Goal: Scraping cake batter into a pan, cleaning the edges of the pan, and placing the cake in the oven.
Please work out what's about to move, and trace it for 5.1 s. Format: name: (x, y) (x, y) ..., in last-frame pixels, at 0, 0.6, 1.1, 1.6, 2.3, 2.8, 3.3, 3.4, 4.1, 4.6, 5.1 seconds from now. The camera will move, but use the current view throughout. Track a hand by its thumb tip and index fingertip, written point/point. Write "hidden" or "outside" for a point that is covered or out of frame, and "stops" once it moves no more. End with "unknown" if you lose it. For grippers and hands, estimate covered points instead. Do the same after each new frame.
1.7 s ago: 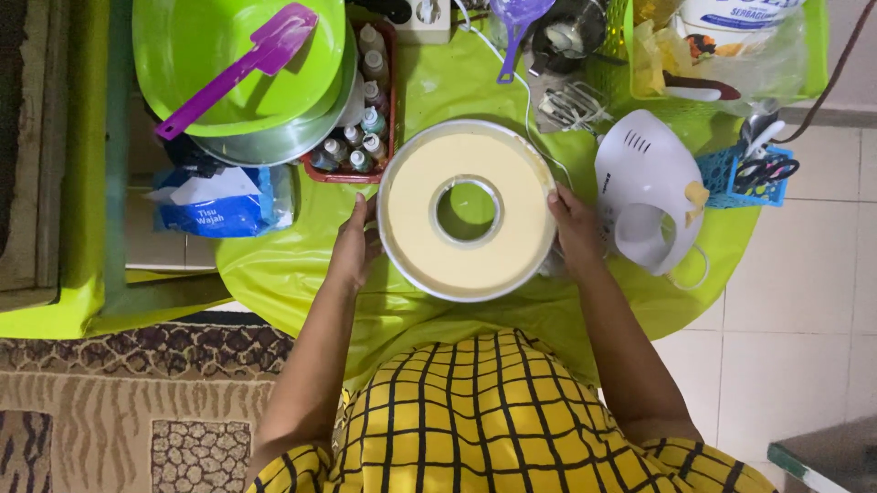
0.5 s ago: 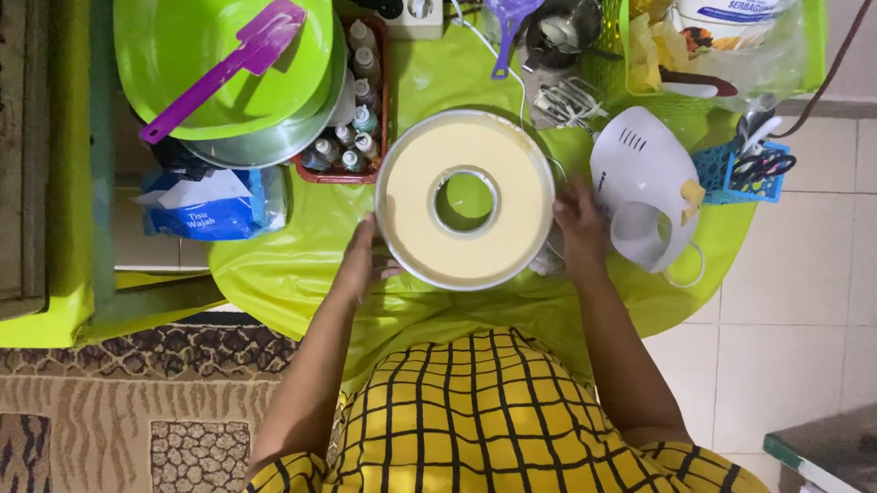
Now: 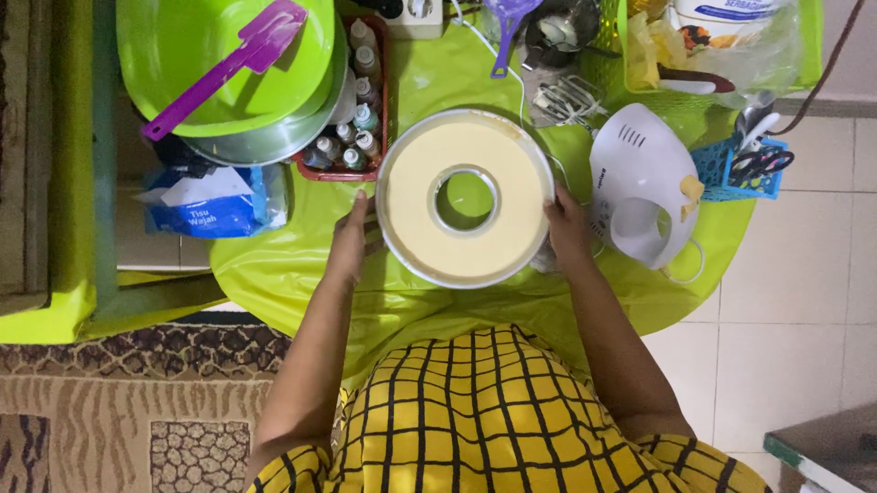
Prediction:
left hand: (360, 189)/(379, 200) (359, 196)/(370, 202) (372, 203)/(387, 206) (363, 193)/(378, 194) (362, 206)/(380, 207) (359, 186)/(375, 189) (368, 177)/(380, 182) (363, 188)/(375, 190) (373, 211)/(380, 213) (366, 195)/(375, 187) (373, 215)/(379, 206)
right hand: (548, 202)/(556, 183) (548, 184)/(555, 165) (550, 190)/(556, 172) (545, 191)/(557, 175) (543, 190)/(555, 173) (547, 190)/(558, 175) (539, 194)/(552, 181) (543, 187)/(556, 176) (538, 187)/(552, 171) (564, 219)/(563, 202) (558, 220)/(559, 197)

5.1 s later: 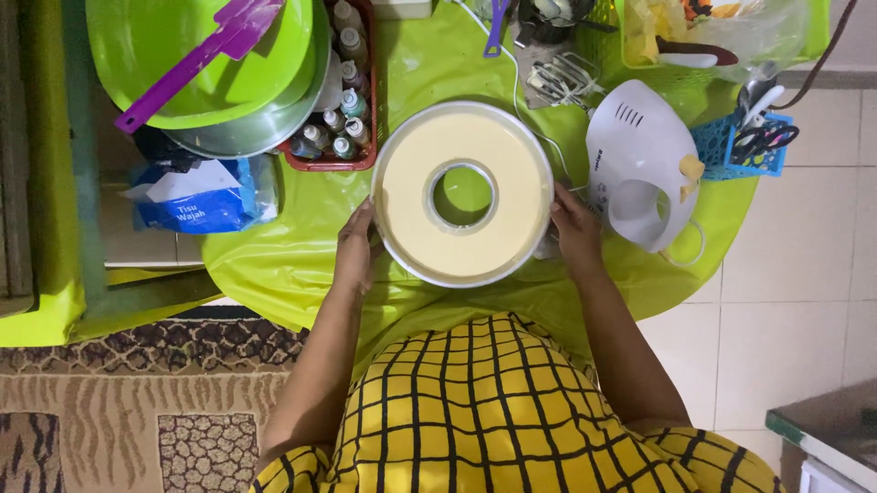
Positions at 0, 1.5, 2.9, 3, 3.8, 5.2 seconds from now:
ring cake pan with batter: (462, 193) (465, 193) (460, 167) stops
beige cloth: (547, 245) (547, 245) (556, 225) (546, 246) (549, 283) (584, 223)
left hand: (367, 204)/(373, 195) (378, 211)/(374, 185) (455, 272)/(472, 250) (499, 262)/(504, 247) (566, 272)/(557, 277) (407, 252)/(397, 259)
right hand: (558, 206)/(559, 182) (567, 201)/(537, 176) (552, 248)/(545, 244) (544, 261)/(556, 259) (565, 292)/(570, 287) (592, 243)/(591, 229)

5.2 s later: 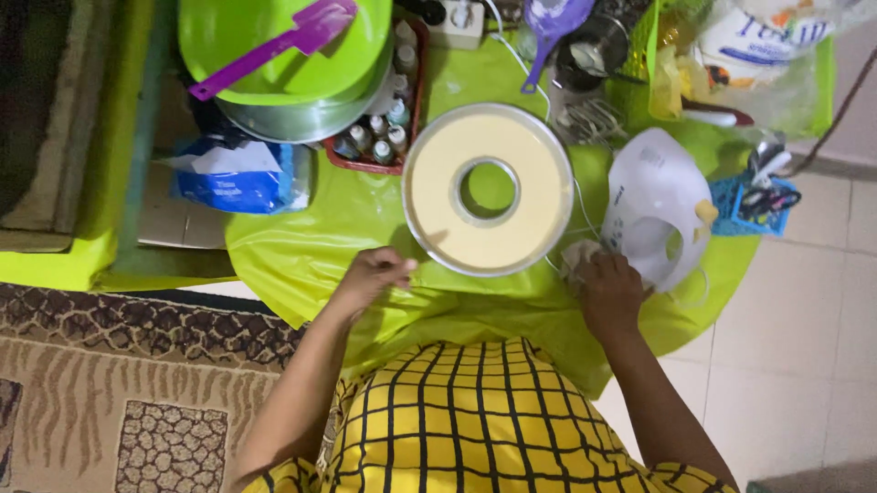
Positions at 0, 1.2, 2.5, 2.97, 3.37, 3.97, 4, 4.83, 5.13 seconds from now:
beige cloth: (581, 262) (590, 231) (598, 224) (586, 236) (582, 237) (567, 230) (566, 230) (454, 24) outside
green bowl stacked on metal pan with purple spatula: (285, 45) (255, 19) (309, 175) (317, 281) (313, 282) (346, 260) (347, 261) (342, 268) (342, 268)
left hand: (413, 267)/(401, 273) (308, 143)/(323, 143) (276, 268)/(294, 270) (278, 353)/(293, 350) (278, 355)/(295, 354) (325, 341)/(336, 328) (326, 341)/(337, 328) (113, 317)/(65, 276) outside
right hand: (586, 282)/(587, 269) (609, 252)/(606, 228) (620, 233)/(621, 226) (602, 239)/(599, 215) (597, 240)/(596, 216) (582, 231)/(581, 209) (583, 231)/(580, 209) (481, 51)/outside outside

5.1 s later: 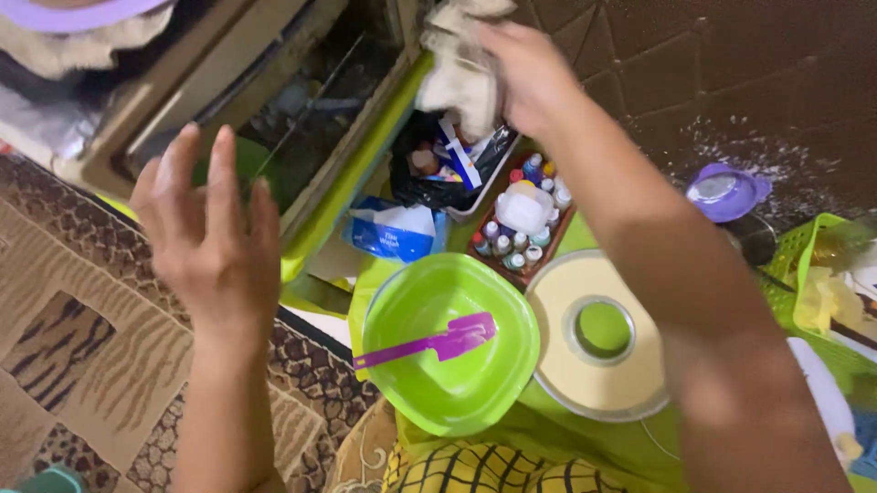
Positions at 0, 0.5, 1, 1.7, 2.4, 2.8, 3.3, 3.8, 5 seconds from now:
ring cake pan with batter: (600, 336) (600, 336) (600, 336) (600, 336) (600, 336) (600, 336) (600, 336) (600, 336) (645, 316)
beige cloth: (462, 66) (363, 26) (416, 62) (498, 177) (495, 206) (558, 231) (665, 444) (656, 433) (669, 458)
glass oven door: (281, 116) (310, 59) (332, 85) (413, 185) (406, 184) (397, 210) stops
left hand: (240, 168)/(221, 137) (251, 130)/(227, 66) (331, 185)/(302, 144) (441, 309)/(446, 282) (472, 330)/(463, 289) (493, 348)/(502, 306) (529, 416)/(539, 403) (524, 383)/(501, 367) (585, 396)/(568, 364)
right hand: (484, 29)/(470, 35) outside (421, 9)/(407, 19) (489, 147)/(504, 157) (494, 185)/(493, 186) (555, 229)/(560, 223) (668, 482)/(675, 453) (640, 441)/(659, 415) (668, 417)/(662, 400)

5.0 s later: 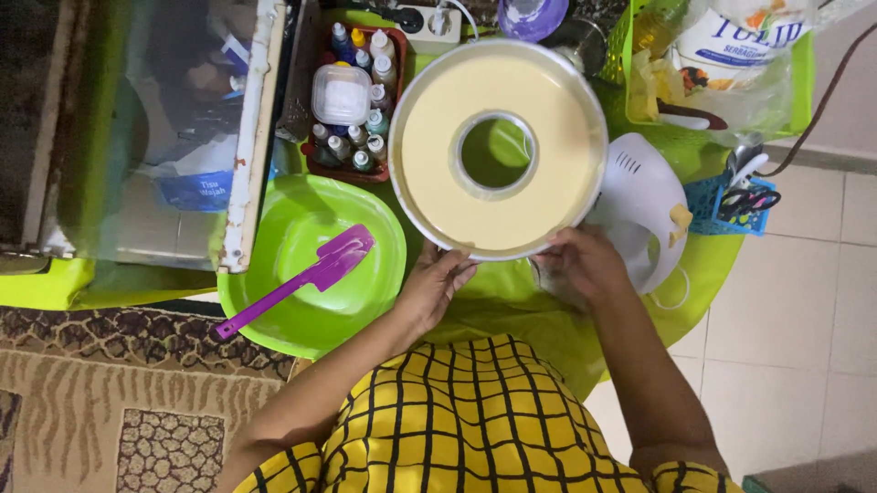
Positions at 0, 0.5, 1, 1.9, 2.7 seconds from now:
ring cake pan with batter: (497, 149) (368, 55) outside outside outside
left hand: (467, 252)/(450, 228) (359, 196)/(332, 170) (24, 207)/(17, 195) outside outside
right hand: (553, 240)/(547, 227) (483, 145)/(474, 141) (154, 72)/(157, 71) outside outside

